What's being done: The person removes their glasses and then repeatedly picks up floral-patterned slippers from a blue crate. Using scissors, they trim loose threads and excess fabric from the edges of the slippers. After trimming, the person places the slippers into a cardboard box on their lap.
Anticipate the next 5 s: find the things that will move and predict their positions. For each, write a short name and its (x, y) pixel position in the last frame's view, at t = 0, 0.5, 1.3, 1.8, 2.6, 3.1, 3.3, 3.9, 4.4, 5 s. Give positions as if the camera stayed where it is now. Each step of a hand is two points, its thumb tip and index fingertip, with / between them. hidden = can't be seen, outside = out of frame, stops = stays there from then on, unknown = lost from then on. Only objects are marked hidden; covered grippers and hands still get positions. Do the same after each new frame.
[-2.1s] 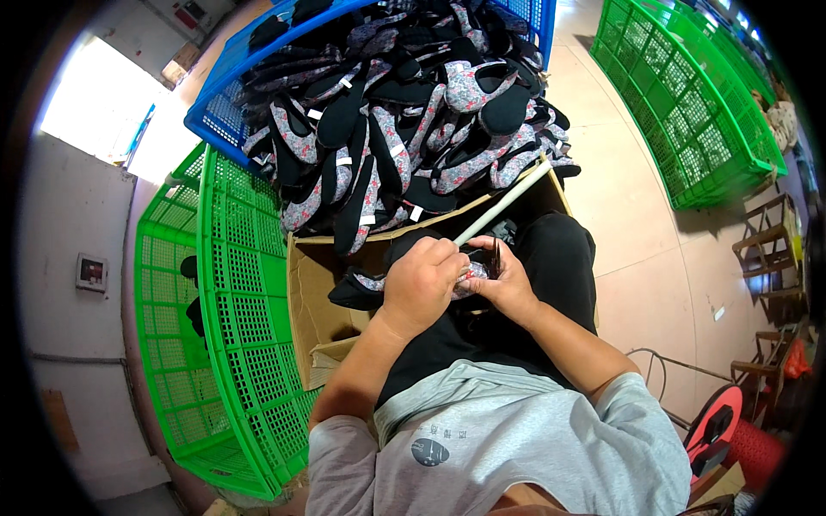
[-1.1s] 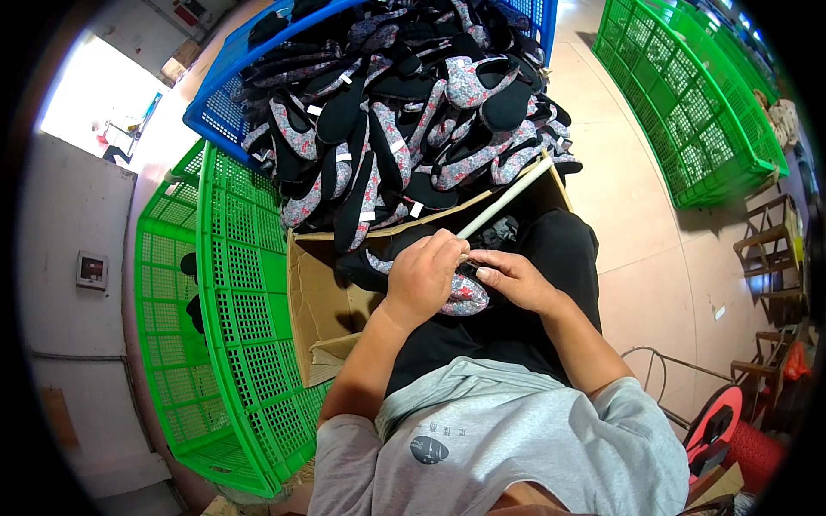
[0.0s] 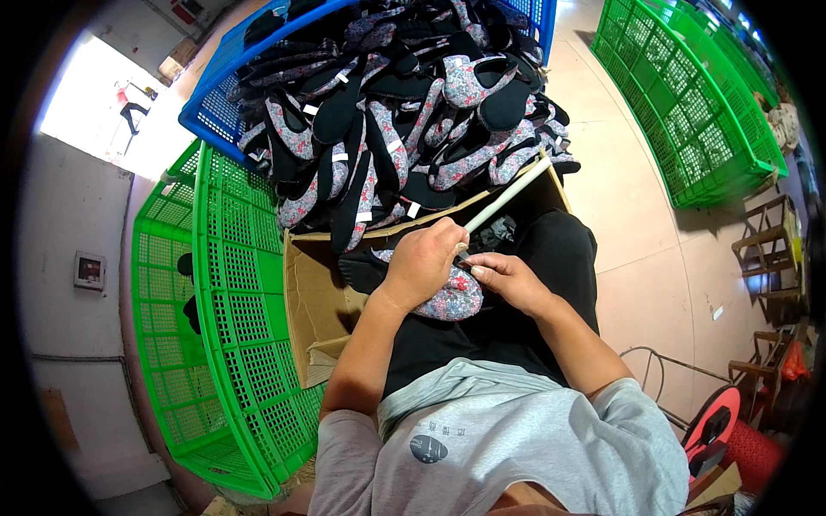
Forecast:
small thread scissors: (465, 259) (465, 258) (496, 295) (486, 262) (502, 236) (472, 255) (467, 254) (465, 254) (466, 251) (497, 250)
floral slipper with black sole: (419, 283) (421, 285) (416, 289) (410, 281) (410, 264) (411, 266) (411, 265) (411, 267) (409, 269) (411, 291)
left hand: (463, 245)/(460, 242) (460, 239)/(456, 236) (446, 325)/(452, 274) (438, 296)/(454, 269) (446, 248)/(447, 239) (442, 241)/(441, 237) (443, 240)/(440, 237) (449, 240)/(443, 236) (449, 240)/(443, 237) (484, 316)/(475, 309)
right hand: (473, 271)/(462, 267) (473, 273)/(466, 265) (474, 265)/(459, 266) (479, 254)/(466, 261) (499, 238)/(491, 231) (474, 265)/(476, 249) (468, 268)/(473, 252) (467, 265)/(473, 250) (468, 260)/(472, 251) (481, 243)/(481, 252)

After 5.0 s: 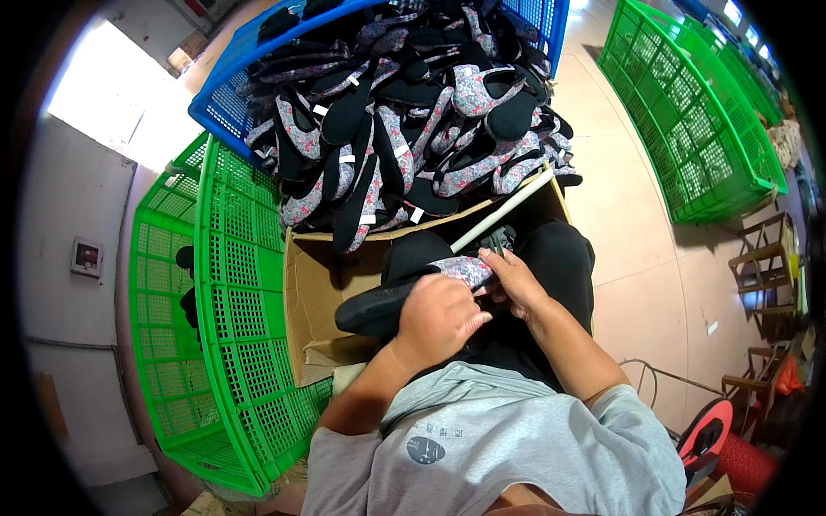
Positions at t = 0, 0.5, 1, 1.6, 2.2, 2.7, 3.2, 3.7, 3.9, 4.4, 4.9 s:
small thread scissors: (498, 258) (550, 251) (519, 267) (463, 283) (467, 234) (493, 224) (496, 230) (472, 248) (458, 261) (463, 258) (468, 250)
floral slipper with black sole: (413, 294) (458, 224) (483, 265) (441, 276) (440, 258) (461, 250) (459, 253) (435, 263) stops
left hand: (484, 321)/(476, 314) (466, 256)/(455, 230) (456, 251)/(466, 256) (417, 274)/(412, 279) (441, 282)/(413, 266) (463, 275)/(435, 262) (461, 281)/(442, 271) (425, 283)/(411, 284) (407, 284)/(398, 288) (435, 290)/(423, 263) (444, 297)/(432, 273)
right hand: (483, 250)/(482, 259) (525, 243)/(533, 221) (499, 280)/(508, 248) (444, 295)/(452, 284) (443, 248)/(444, 253) (471, 229)/(470, 239) (467, 236)/(468, 233) (449, 249)/(454, 245) (443, 263)/(445, 259) (441, 273)/(444, 273) (452, 262)/(458, 238)

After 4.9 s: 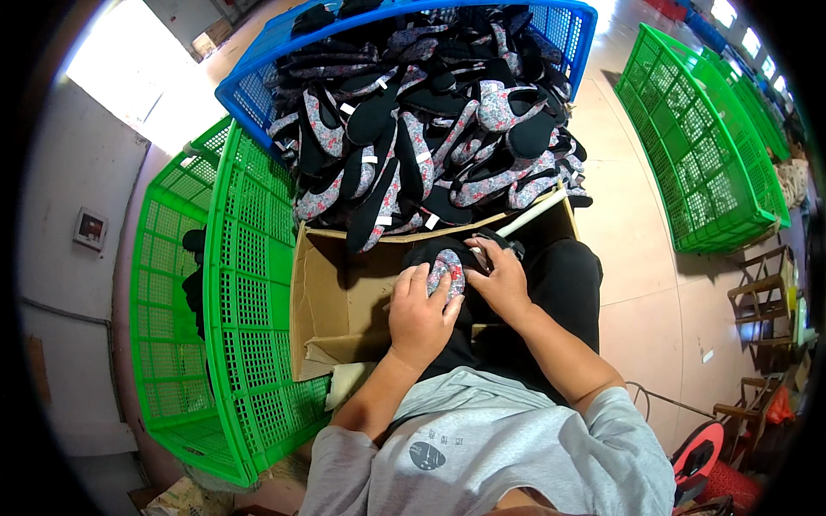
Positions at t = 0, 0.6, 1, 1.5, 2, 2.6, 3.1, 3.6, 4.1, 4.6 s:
small thread scissors: (483, 258) (470, 275) (461, 275) (484, 270) (535, 245) (538, 237) (503, 263) (500, 286) (534, 266) (509, 287)
floral slipper with black sole: (445, 268) (431, 262) (427, 265) (406, 277) (480, 289) (479, 300) (421, 263) (423, 265) (433, 275) (419, 261)
left hand: (456, 301)/(448, 276) (415, 252)/(408, 244) (401, 244)/(399, 241) (401, 243)/(400, 228) (464, 289)/(470, 282) (484, 272)/(495, 270) (405, 232)/(399, 231) (407, 238)/(403, 229) (379, 239)/(367, 222) (359, 250)/(334, 230)
right hand: (467, 269)/(474, 246) (470, 289)/(461, 271) (465, 289)/(455, 271) (471, 275)/(464, 262) (509, 241)/(509, 238) (516, 232)/(509, 222) (480, 267)/(472, 251) (480, 288)/(470, 280) (511, 258)/(504, 251) (501, 244)/(489, 260)

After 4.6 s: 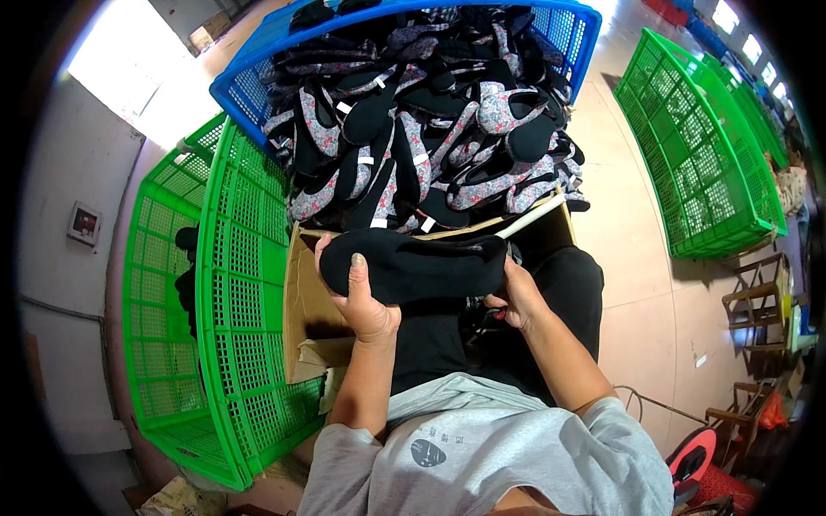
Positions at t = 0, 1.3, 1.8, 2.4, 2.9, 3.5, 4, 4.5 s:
small thread scissors: (506, 294) (556, 242) (554, 241) (553, 241) (556, 242) (539, 251) stops
floral slipper with black sole: (416, 267) (456, 276) (457, 274) (457, 277) (460, 279) (434, 274) (138, 297) hidden
left hand: (355, 257)/(329, 235) (390, 283)/(399, 275) (391, 277)/(401, 270) (404, 298)/(414, 293) (409, 305)/(416, 293) (371, 296)/(378, 278) (170, 303)/(172, 297) (386, 207)/(374, 185)
right hand: (499, 250)/(487, 266) (547, 234)/(530, 244) (544, 235)/(527, 247) (548, 234)/(528, 247) (550, 233)/(532, 248) (535, 239)/(517, 248) (530, 242)/(516, 246) (525, 247)/(513, 249)

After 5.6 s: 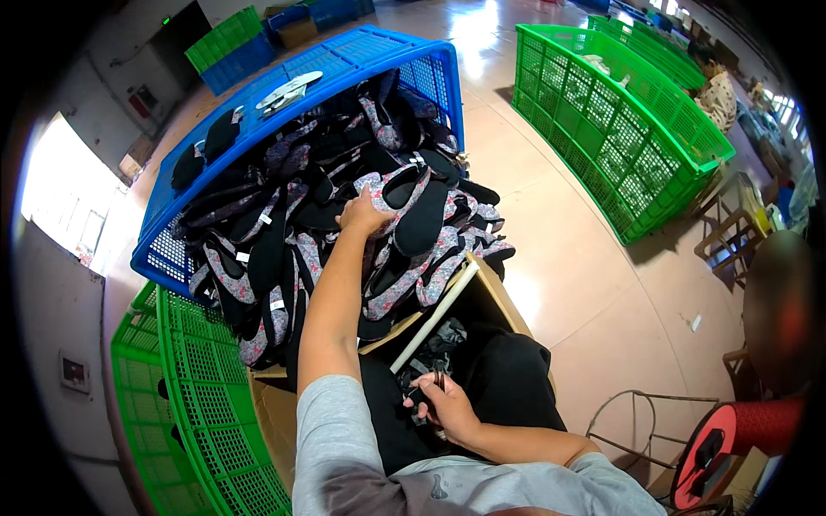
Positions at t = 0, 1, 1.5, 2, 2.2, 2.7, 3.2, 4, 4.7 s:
floral slipper with black sole: (394, 191) (388, 201) (354, 223) (281, 282) (280, 294) (251, 288) (324, 288) (345, 281) (345, 281)
floral slipper with black sole: (268, 252) (268, 252) (268, 252) (268, 252) (268, 252) (268, 252) (268, 252) (267, 232) (291, 237)
left hand: (392, 217)/(366, 187) (384, 229)/(370, 211) (351, 259)/(326, 240) (299, 322)/(268, 304) (303, 330)/(280, 315) (280, 320)/(262, 298) (299, 313)/(294, 289) (279, 262)/(244, 238) (295, 281)/(278, 249)

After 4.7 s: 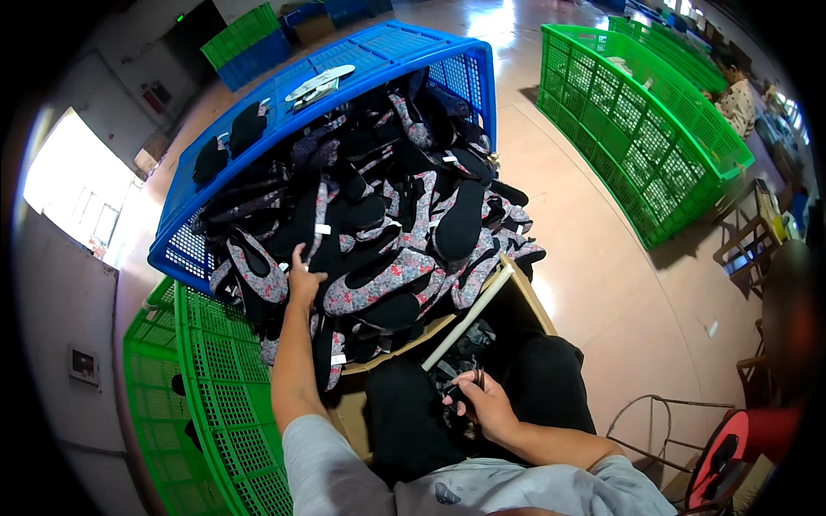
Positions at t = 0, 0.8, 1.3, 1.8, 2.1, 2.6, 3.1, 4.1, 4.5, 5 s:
small thread scissors: (479, 379) (478, 380) (474, 380) (469, 381) (469, 380) (475, 379) (464, 378) (445, 394) (445, 392) (460, 391)
floral slipper with black sole: (320, 235) (366, 242) stops
floral slipper with black sole: (257, 267) (258, 267) (274, 242) (307, 248) (304, 250) (293, 308) (411, 446) (412, 464) (413, 470) (412, 471)
left hand: (323, 281)/(304, 247) (266, 290)/(246, 290) (286, 280)/(279, 277) (295, 321)/(293, 302) (294, 319)/(287, 304) (297, 356)/(286, 348) (396, 477)/(397, 459) (410, 425)/(406, 408) (413, 421)/(413, 406) (426, 419)/(425, 408)
right hand: (463, 380)/(456, 383) (461, 379)/(455, 382) (457, 380)/(453, 383) (453, 381)/(448, 384) (453, 381)/(449, 383) (458, 379)/(455, 382) (445, 383)/(443, 377) (431, 402)/(429, 395) (427, 401)/(430, 401) (440, 397)/(439, 388)

